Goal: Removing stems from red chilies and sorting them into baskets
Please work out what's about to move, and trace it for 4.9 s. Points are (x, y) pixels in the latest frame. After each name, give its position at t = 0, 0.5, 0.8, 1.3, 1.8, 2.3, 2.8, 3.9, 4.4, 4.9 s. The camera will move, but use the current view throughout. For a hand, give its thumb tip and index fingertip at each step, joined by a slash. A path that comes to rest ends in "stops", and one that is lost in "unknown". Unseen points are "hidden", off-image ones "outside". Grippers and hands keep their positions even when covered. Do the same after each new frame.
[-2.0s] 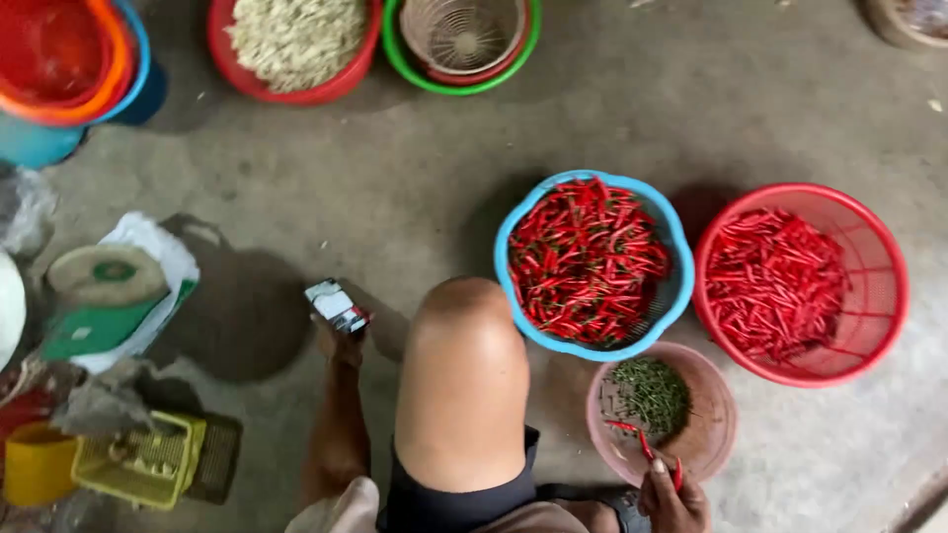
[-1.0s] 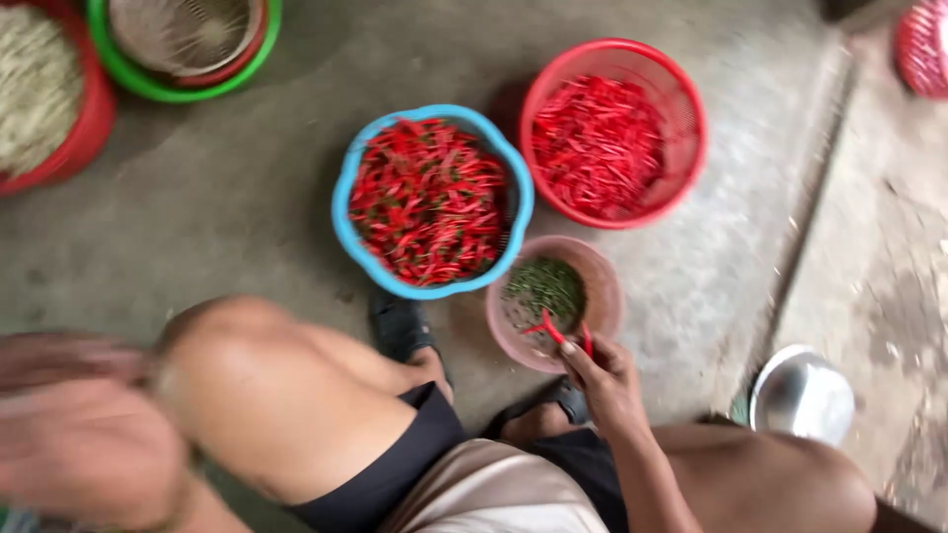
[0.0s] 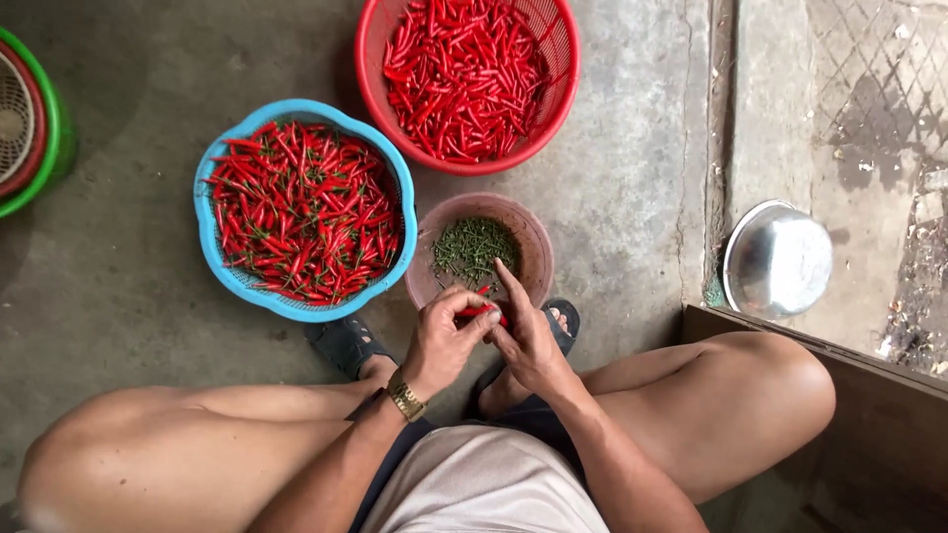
bunch of red chilies: (481, 312) (466, 289) (409, 279) (405, 277) (415, 274) (433, 279) hidden hidden hidden hidden
single red chili: (484, 290) (484, 290) (484, 290) (469, 280) (448, 267) (447, 273) hidden hidden hidden hidden
left hand: (499, 314)/(497, 312) (454, 278)/(464, 282) (403, 252)/(415, 262) (408, 261)/(416, 266) (438, 267)/(436, 267) (432, 258)/(442, 263) (331, 169)/(330, 147) (53, 310)/outside (77, 312)/(9, 254) (257, 297)/(227, 254)
right hand: (483, 324)/(498, 261) (488, 304)/(476, 310) (492, 271)/(496, 260) (491, 288)/(488, 288) (457, 282)/(465, 281) (452, 277)/(454, 279) (474, 280)/(472, 273) (300, 259)/(288, 252) (311, 252)/(296, 245) (349, 240)/(345, 236)

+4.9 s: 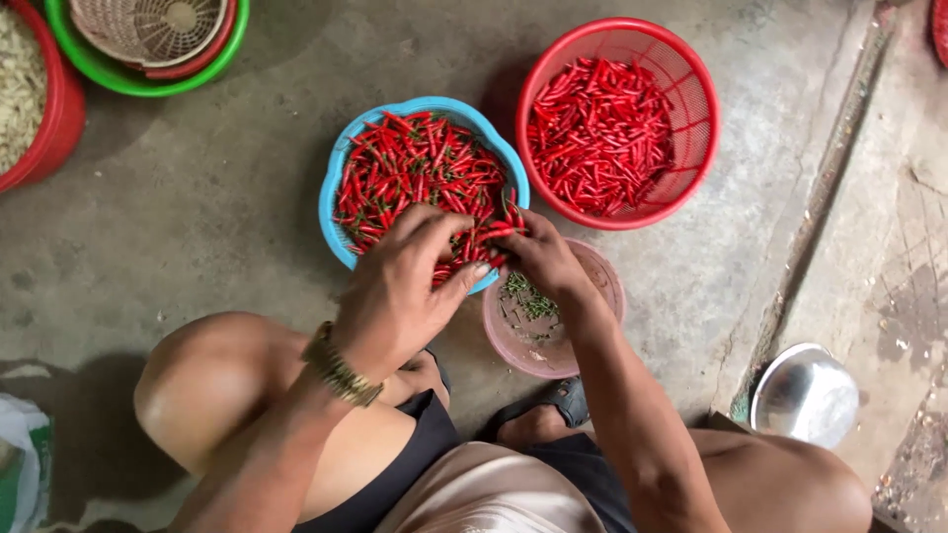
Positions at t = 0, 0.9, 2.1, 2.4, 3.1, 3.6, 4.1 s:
bunch of red chilies: (504, 234) (610, 358) (604, 354) (609, 358) (609, 357) (612, 355) (593, 371)
left hand: (475, 271)/(469, 224) (603, 340)/(604, 333) (595, 318)/(585, 317) (582, 307)/(578, 308) (593, 318)/(589, 317) (587, 313)/(587, 308) (600, 332)/(594, 327)
right hand: (497, 235)/(493, 230) (604, 346)/(599, 349) (594, 343)/(595, 356) (600, 341)/(599, 352) (599, 339)/(594, 343) (608, 331)/(599, 334) (581, 349)/(580, 364)

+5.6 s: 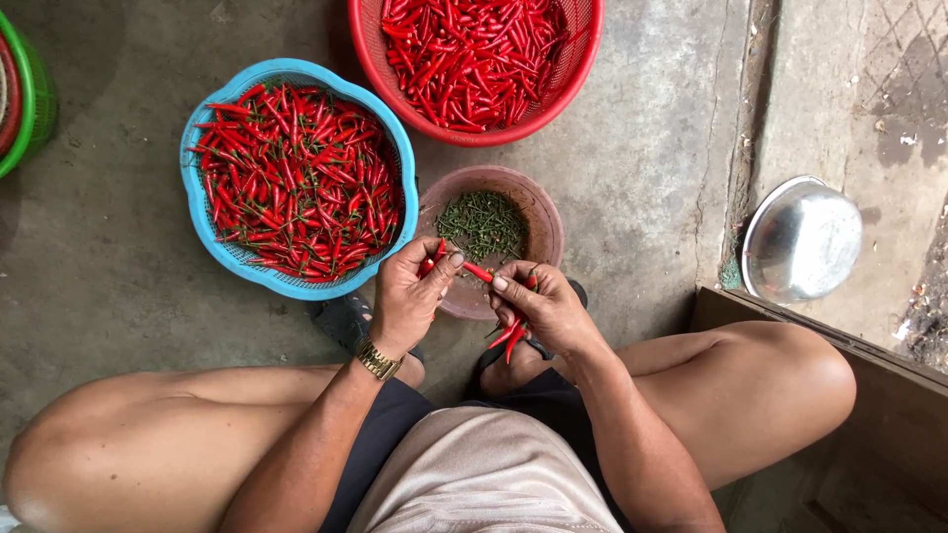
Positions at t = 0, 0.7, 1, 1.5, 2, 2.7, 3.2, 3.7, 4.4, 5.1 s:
bunch of red chilies: (510, 308) (512, 308) (501, 312) (507, 308) (513, 313) (524, 287) (505, 304) (496, 309) (526, 275) (491, 265)
left hand: (458, 254)/(456, 259) (457, 97)/(449, 107) (511, 273)/(510, 271) (480, 267)/(476, 267) (473, 266)/(479, 268) (449, 242)/(459, 257) (496, 271)/(492, 270) (471, 249)/(474, 256) (523, 257)/(507, 215) (476, 257)/(466, 243)
right hand: (496, 276)/(495, 289) (500, 266)/(498, 274) (489, 280)/(485, 290) (503, 265)/(493, 274) (501, 272)/(495, 287) (531, 242)/(523, 258) (512, 253)/(513, 270) (491, 275)/(486, 288) (543, 239)/(535, 237) (493, 262)/(492, 268)

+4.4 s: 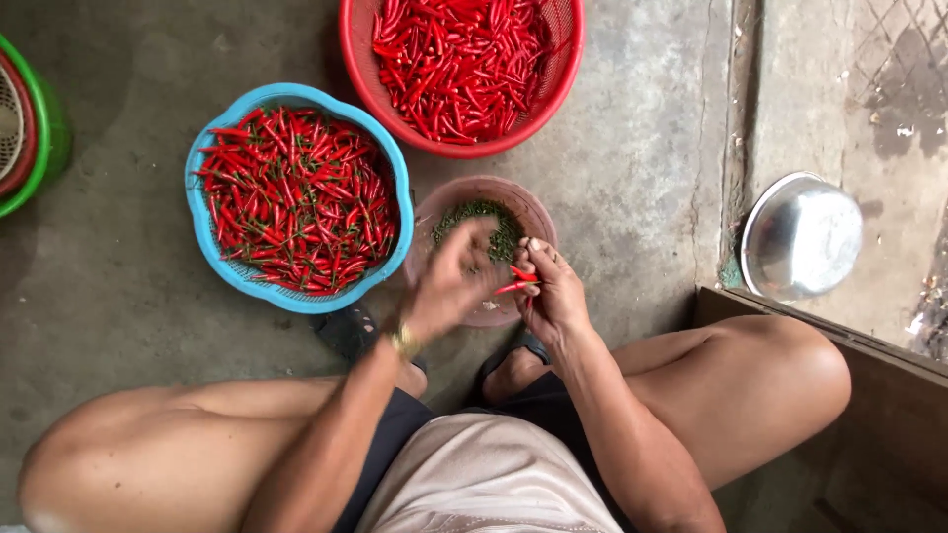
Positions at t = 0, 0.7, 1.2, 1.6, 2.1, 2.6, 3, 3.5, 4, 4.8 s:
bunch of red chilies: (520, 280) (484, 271) (476, 275) (471, 282) (468, 294) (478, 276) (479, 278) (473, 274) (473, 275) (521, 275)
left hand: (510, 261)/(496, 221) (468, 264)/(459, 250) (472, 269)/(463, 265) (474, 268)/(465, 266) (457, 253)/(455, 265) (469, 262)/(463, 263) (466, 259)/(462, 266) (452, 251)/(448, 258) (460, 262)/(466, 265) (464, 163)/(472, 166)
right hand: (535, 243)/(527, 242) (484, 268)/(484, 273) (490, 267)/(486, 270) (475, 275)/(468, 278) (479, 278)/(469, 282) (491, 262)/(485, 268) (485, 272)/(486, 288) (503, 270)/(493, 267) (495, 266)/(492, 270) (529, 237)/(513, 241)

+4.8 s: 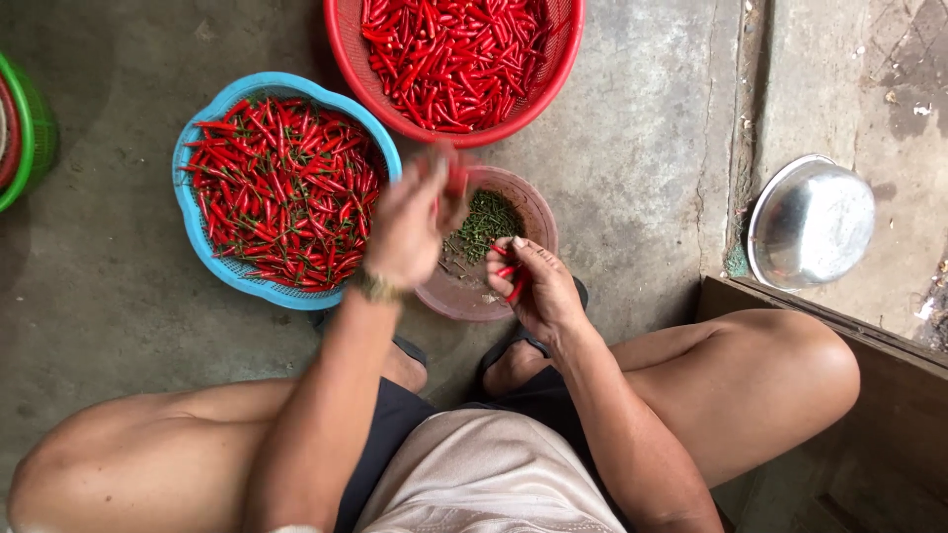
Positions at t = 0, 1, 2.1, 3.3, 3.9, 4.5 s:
bunch of red chilies: (511, 277) (479, 263) (480, 277) (472, 269) (460, 268) hidden
left hand: (448, 164)/(456, 167) (464, 264)/(462, 255) (467, 268)/(459, 252) (484, 273)/(472, 273) (452, 248)/(441, 251) (312, 158)/(292, 96)
right hand: (518, 239)/(502, 243) (491, 258)/(486, 265) (488, 263)/(480, 256) (508, 245)/(495, 243) (478, 272)/(472, 275) (493, 253)/(503, 229)

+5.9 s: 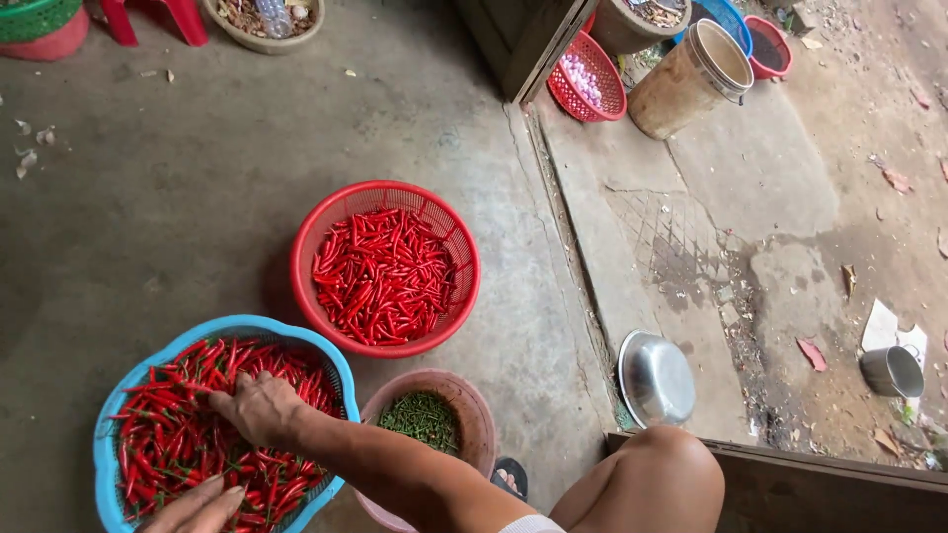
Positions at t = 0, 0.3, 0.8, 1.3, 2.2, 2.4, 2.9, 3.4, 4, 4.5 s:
bunch of red chilies: hidden (235, 416) (324, 426) (461, 486) (458, 479) (461, 455) (459, 451) (466, 450) (454, 443) (459, 457)
left hand: (237, 510)/(237, 501) (253, 517)/(241, 483) (287, 496)/(261, 444) (416, 471)/(416, 464) (424, 435)/(430, 433) (421, 425)/(422, 430) (420, 412)/(419, 423) (463, 397)/(454, 385) (422, 405)/(418, 404) (405, 402)/(412, 409)
right hand: (227, 411)/(220, 396) (248, 425)/(236, 416) (319, 431)/(303, 436) (454, 478)/(448, 481) (452, 454)/(447, 459) (459, 429)/(451, 434) (455, 435)/(455, 445) (453, 421)/(454, 437) (455, 422)/(447, 443) (454, 412)/(444, 434)

